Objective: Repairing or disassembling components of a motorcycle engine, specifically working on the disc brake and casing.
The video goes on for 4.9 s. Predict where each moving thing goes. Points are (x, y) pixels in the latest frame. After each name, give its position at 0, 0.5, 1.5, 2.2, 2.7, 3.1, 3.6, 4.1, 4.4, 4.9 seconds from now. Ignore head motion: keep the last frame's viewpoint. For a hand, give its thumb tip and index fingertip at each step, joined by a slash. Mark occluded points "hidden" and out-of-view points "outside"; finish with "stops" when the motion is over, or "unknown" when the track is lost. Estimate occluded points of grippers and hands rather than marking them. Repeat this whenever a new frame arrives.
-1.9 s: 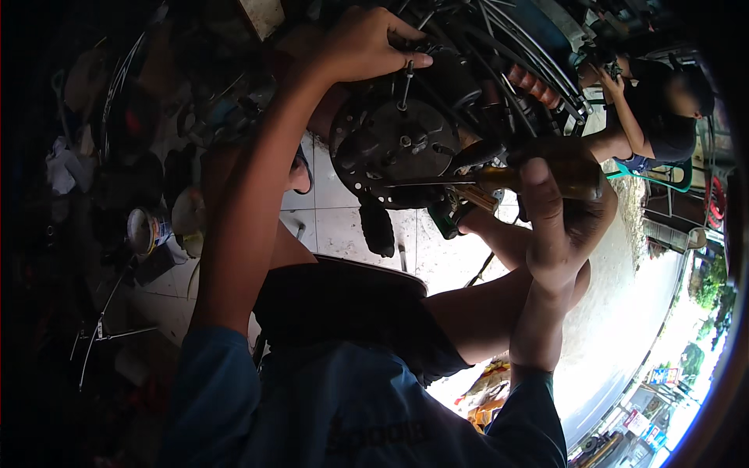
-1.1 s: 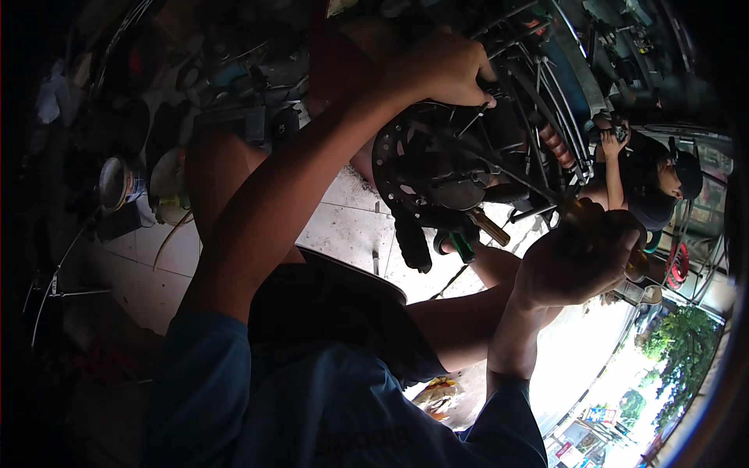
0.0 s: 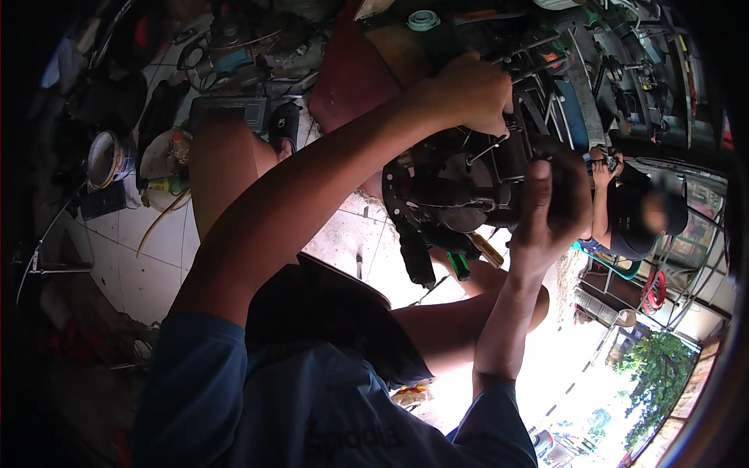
long flat black strip: hidden hidden hidden hidden (533, 133) (506, 121) (554, 125) (597, 132) (597, 136) (568, 136)
left hand: (501, 139)/(503, 112) (486, 124)/(491, 103) (473, 52)/(461, 37) (249, 138)/(249, 123) (283, 136)/(286, 129) (343, 136)/(339, 131) (356, 144)/(350, 142) (328, 152)/(327, 145) (330, 151)/(331, 142) (320, 151)/(324, 140)
right hand: (531, 155)/(538, 137) (594, 191)/(587, 188) (547, 190)/(552, 172) (555, 165)/(564, 146) (545, 167)/(553, 152) (515, 146)/(526, 119) (574, 153)/(580, 143) (595, 154)/(602, 150) (598, 155)/(605, 153) (568, 154)/(580, 141)

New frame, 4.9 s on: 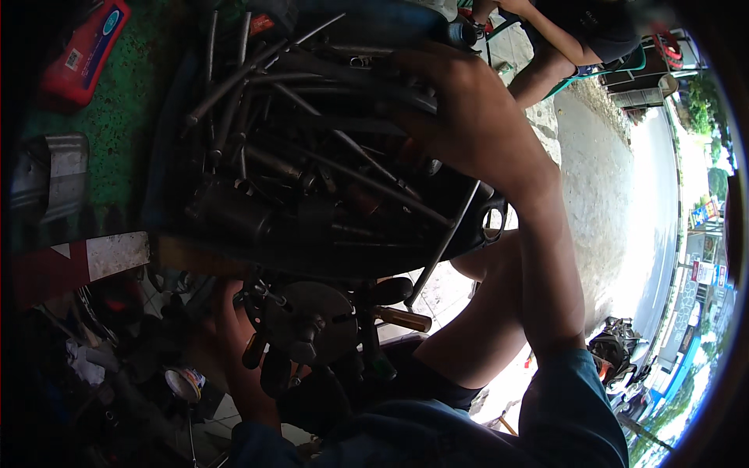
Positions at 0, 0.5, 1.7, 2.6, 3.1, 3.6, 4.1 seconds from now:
long flat black strip: (369, 82) (370, 86) (631, 318) (606, 330) (594, 326) hidden outside
left hand: (263, 298)/(261, 281) (261, 280)/(256, 261) unknown
right hand: (398, 101)/(392, 60) (423, 114)/(414, 80) (662, 332)/(666, 323) (613, 331)/(613, 329) (619, 318)/(619, 317) unknown

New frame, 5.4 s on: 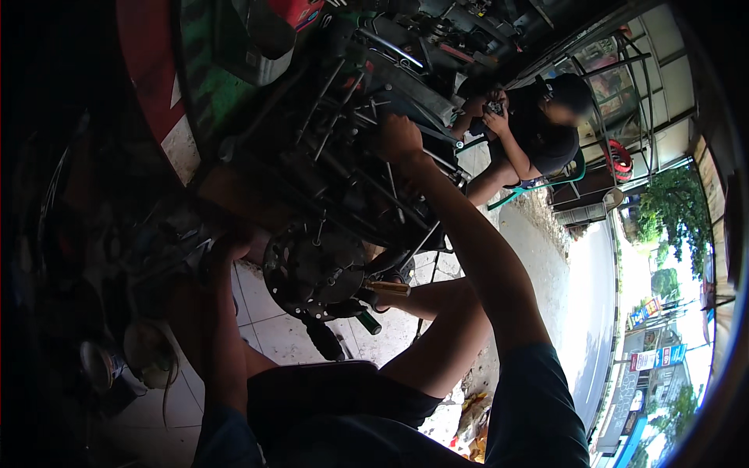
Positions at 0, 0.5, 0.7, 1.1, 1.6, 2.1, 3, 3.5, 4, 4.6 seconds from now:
bunch of T-handle socket wrenches: (396, 131) (401, 124) (426, 117) (499, 115) (507, 118) (489, 114) (503, 144) (507, 148) (501, 143) (519, 139)
left hand: (251, 240)/(250, 231) (251, 228)/(251, 215) (251, 218)/(253, 205) (244, 238)/(251, 227) (231, 225)/(243, 221) (225, 244)/(233, 243) (130, 227)/(128, 210) (459, 199)/(455, 130) (446, 167)/(441, 152) (470, 151)/(456, 140)
right hand: (376, 138)/(385, 128) (390, 133)/(395, 123) (412, 130)/(419, 102) (484, 104)/(494, 87) (508, 87)/(501, 91) (462, 101)/(459, 100) (511, 113)/(496, 102) (497, 118)/(494, 114) (495, 116)/(489, 112) (520, 117)/(506, 108)

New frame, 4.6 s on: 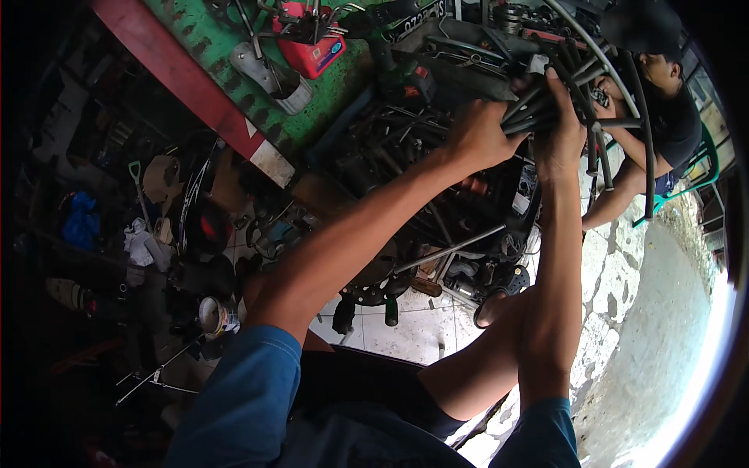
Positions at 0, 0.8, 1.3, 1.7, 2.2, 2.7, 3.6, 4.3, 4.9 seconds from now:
bunch of T-handle socket wrenches: (556, 99) (544, 111) (534, 109) (421, 95) (391, 139) (397, 139) stops
round metal puller plate with bolts: (374, 267) (374, 267) (374, 267) (374, 267) (374, 267) (374, 267) (374, 267) (369, 243) (474, 153)
left hand: (528, 134)/(511, 124) (526, 149)/(515, 141) (487, 171)/(481, 125) (273, 230)/(271, 225) (280, 216)/(275, 212) (282, 211)/(292, 204) (280, 198)/(292, 192) stops
right hand: (551, 71)/(539, 67) (529, 83)/(523, 88) (533, 67)/(529, 76) (430, 104)/(441, 100) (412, 156)/(414, 133) (468, 142)/(476, 135) (394, 216)/(362, 187) (375, 244)/(370, 221) (478, 127)/(495, 131)

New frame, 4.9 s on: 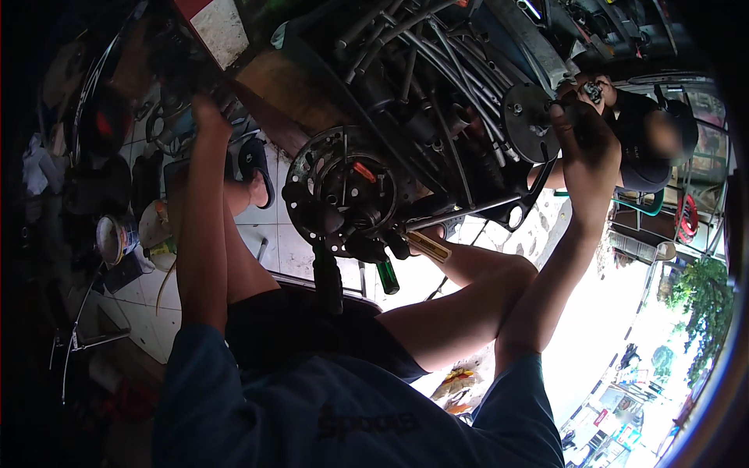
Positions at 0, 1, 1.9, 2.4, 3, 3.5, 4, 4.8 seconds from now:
round metal puller plate with bolts: (534, 122) (486, 137) stops
slim steel bit: hidden hidden hidden (384, 170) (406, 153) hidden hidden hidden
right hand: (558, 106)/(565, 117) (488, 146)/(499, 131) (352, 213)/(348, 200) (405, 161)/(409, 152) (432, 124)/(433, 136) (409, 173)/(415, 166) (415, 179)/(422, 156) (375, 232)/(367, 220)

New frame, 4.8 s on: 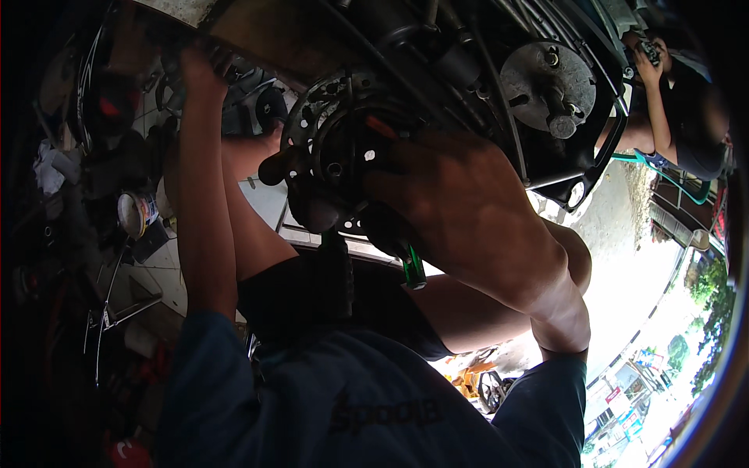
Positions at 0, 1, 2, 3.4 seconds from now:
right hand: (397, 205)/(386, 190) (375, 172)/(362, 152) (383, 161)/(351, 139) (471, 54)/(414, 76)

